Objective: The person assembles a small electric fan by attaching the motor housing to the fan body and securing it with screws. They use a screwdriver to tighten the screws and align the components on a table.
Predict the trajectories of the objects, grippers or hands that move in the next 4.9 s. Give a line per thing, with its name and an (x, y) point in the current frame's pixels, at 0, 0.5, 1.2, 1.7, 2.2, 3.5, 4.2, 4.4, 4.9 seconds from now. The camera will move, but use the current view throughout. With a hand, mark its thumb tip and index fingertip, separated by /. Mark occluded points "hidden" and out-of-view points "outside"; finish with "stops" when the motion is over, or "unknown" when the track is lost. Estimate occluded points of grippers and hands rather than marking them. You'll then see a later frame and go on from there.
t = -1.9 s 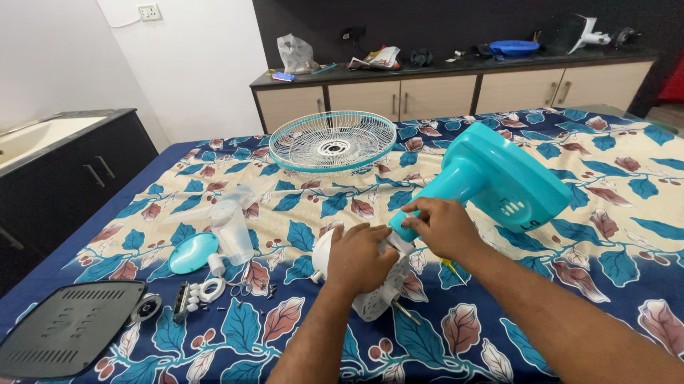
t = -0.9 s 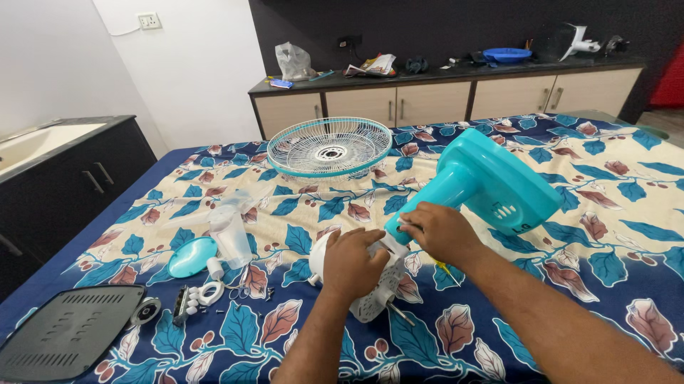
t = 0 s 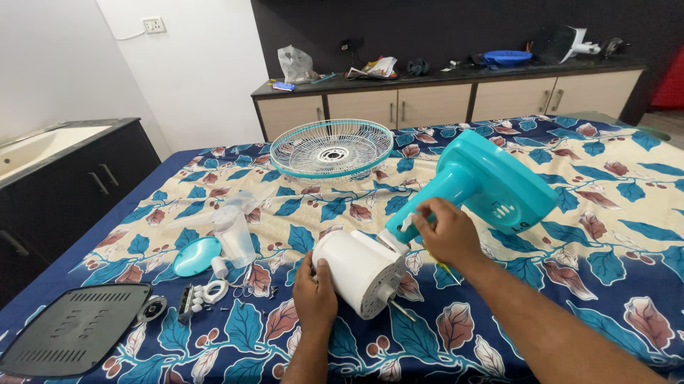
right hand: (414, 217)/(420, 213) (410, 218)/(416, 214) (419, 222)/(424, 210) (401, 227)/(410, 212) (399, 235)/(413, 219) (419, 234)/(426, 207) (428, 245)/(432, 213) (429, 241)/(434, 224) (424, 243)/(435, 218)

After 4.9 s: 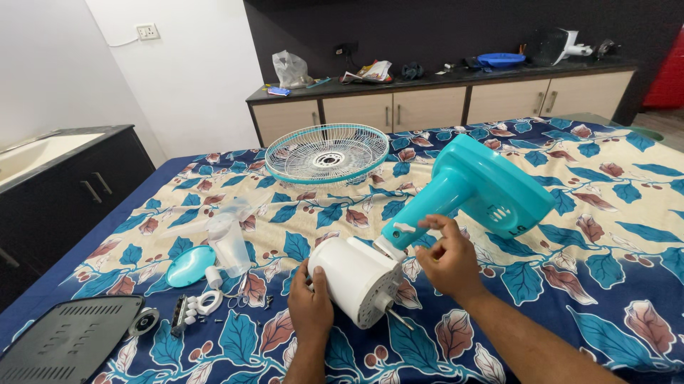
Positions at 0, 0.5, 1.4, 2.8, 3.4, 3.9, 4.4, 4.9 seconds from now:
right hand: (420, 249)/(431, 224) (415, 249)/(418, 228) (423, 233)/(434, 223) (411, 247)/(418, 217) (413, 244)/(427, 222) (410, 245)/(408, 223) (416, 212)/(408, 215) (405, 254)/(412, 255)

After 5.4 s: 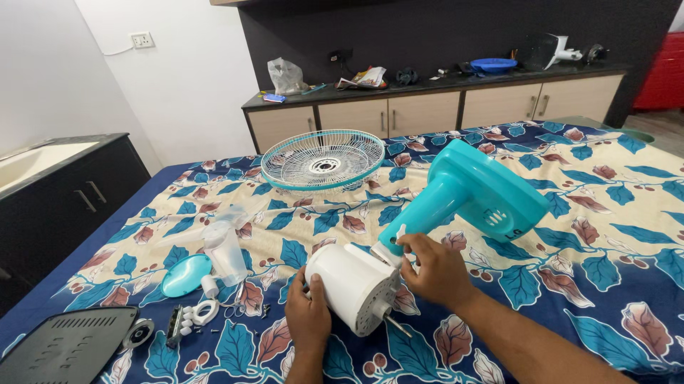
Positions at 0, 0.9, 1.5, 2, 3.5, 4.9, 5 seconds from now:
teal fan stand with base: (469, 192) (469, 192) (469, 192) (468, 189) (483, 180) (492, 187) (492, 187)
white fan motor housing: (353, 287) (352, 287) (352, 285) (356, 284) (359, 217) (357, 224) (357, 224)
small white wing knob: (401, 233) (398, 233) (401, 197) stops
left hand: (314, 275)/(306, 267) (314, 275)/(307, 267) (334, 291)/(301, 262) (366, 341)/(304, 257) (341, 253)/(329, 215) (374, 319)/(368, 298) (373, 320)/(365, 299)
right hand: (404, 259)/(400, 241) (400, 243)/(394, 226) (451, 235)/(475, 213) (499, 223)/(510, 211) (511, 217)/(558, 208) (372, 315)/(375, 295) (372, 316)/(377, 302)

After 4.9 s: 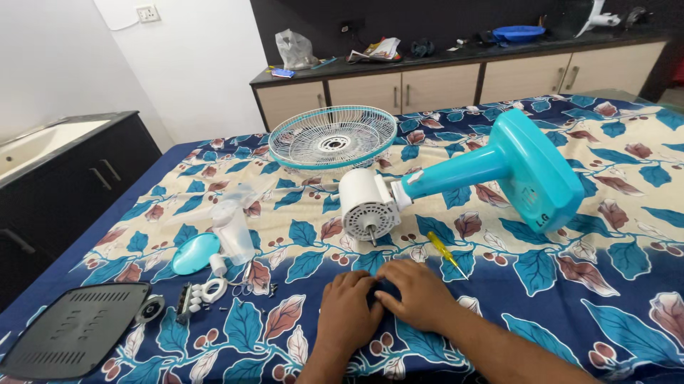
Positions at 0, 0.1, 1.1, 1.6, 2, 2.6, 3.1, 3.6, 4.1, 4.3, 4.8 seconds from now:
teal fan stand with base: (513, 169) (513, 169) (513, 169) (513, 169) (513, 169) (513, 169) (506, 168) (500, 167) (489, 177) (489, 178) (493, 185)
white fan motor housing: (368, 204) (368, 204) (368, 204) (368, 204) (368, 204) (368, 204) (363, 204) (362, 203) (344, 208) (339, 208) (340, 220)
left hand: (381, 299)/(375, 278) (379, 299)/(372, 278) (259, 302)/(254, 301) (255, 307)/(254, 295) (346, 278)/(337, 269) (389, 263)/(377, 255) (363, 231)/(377, 235) (366, 221)/(375, 226) (337, 219)/(349, 222) (322, 225)/(340, 230) (362, 240)/(386, 252)
right hand: (379, 295)/(382, 275) (379, 296)/(384, 282) (385, 292)/(387, 285) (384, 290)/(388, 282) (383, 293)/(387, 272) (397, 270)/(394, 261) (434, 260)/(429, 256) (463, 244)/(461, 240) (455, 254)/(453, 246) (446, 257)/(443, 238) (432, 241)/(433, 222)

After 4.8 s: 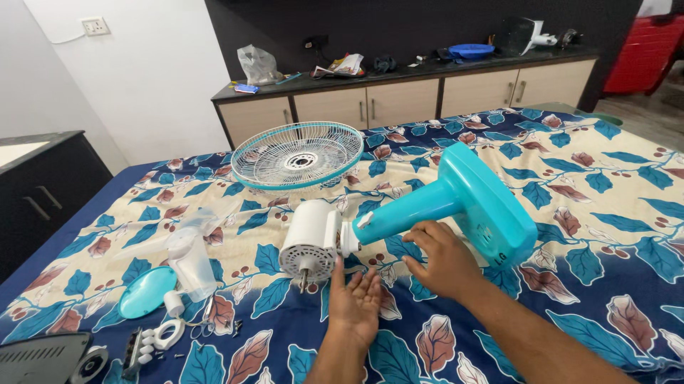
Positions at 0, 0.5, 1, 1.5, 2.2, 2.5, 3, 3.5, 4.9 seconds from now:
teal fan stand with base: (462, 201) (459, 182) (457, 180) (455, 177) (453, 172) (452, 179) (452, 174) (453, 173) (492, 143)
white fan motor housing: (311, 240) (311, 240) (317, 235) (315, 230) (308, 223) (306, 231) (319, 228) (314, 235) (341, 173)
small white wing knob: (364, 220) (364, 220) (364, 220) (364, 220) (364, 220) (364, 220) (364, 220) (364, 220) (403, 76)
left hand: (334, 261)/(360, 271) (344, 216)/(360, 207) (349, 204)/(366, 196) (353, 209)/(367, 203) (348, 202)/(362, 198) (345, 214)/(364, 213) (298, 206)/(292, 212) (286, 210)/(306, 230) (309, 156)/(332, 149)
right hand: (406, 261)/(406, 241) (389, 226)/(367, 186) (385, 218)/(376, 184) (373, 193)/(370, 182) (381, 223)/(361, 181) (379, 224)/(363, 188) (383, 225)/(364, 191) (381, 218)/(368, 191) (409, 150)/(414, 146)

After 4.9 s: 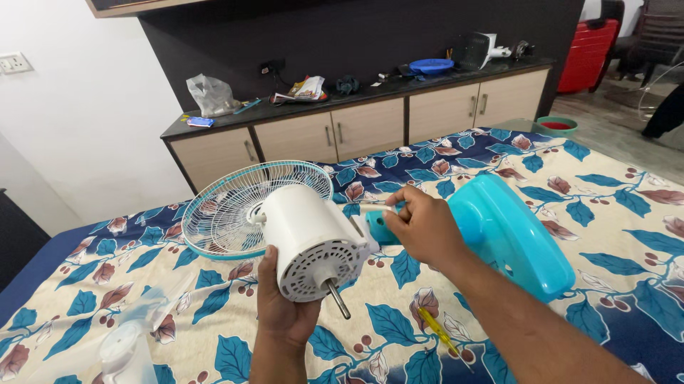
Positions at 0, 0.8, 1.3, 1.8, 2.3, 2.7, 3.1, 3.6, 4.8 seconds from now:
teal fan stand with base: (495, 235) (499, 259) (505, 278) (488, 269) (464, 266) (461, 264) (463, 267) (477, 272) (469, 266)
white fan motor housing: (312, 242) (303, 327) outside outside outside (297, 382) (301, 380) (311, 381) (307, 383)
small white wing knob: (377, 209) (395, 296) (417, 361) outside (398, 367) (393, 348) (394, 323) (413, 357) outside
left hand: (267, 248)/(298, 227) (258, 364)/(291, 319) outside/(305, 370) outside/(314, 377) outside/(305, 371) outside/(295, 366) outside/(297, 366) outside/(310, 369) outside/(306, 372)
right hand: (390, 218)/(394, 209) (391, 281)/(392, 282) (399, 348)/(421, 359) outside/(417, 360) (408, 326)/(421, 317) (381, 325)/(384, 314) (383, 308)/(402, 316) (393, 345)/(419, 341) (401, 381)/(417, 342)

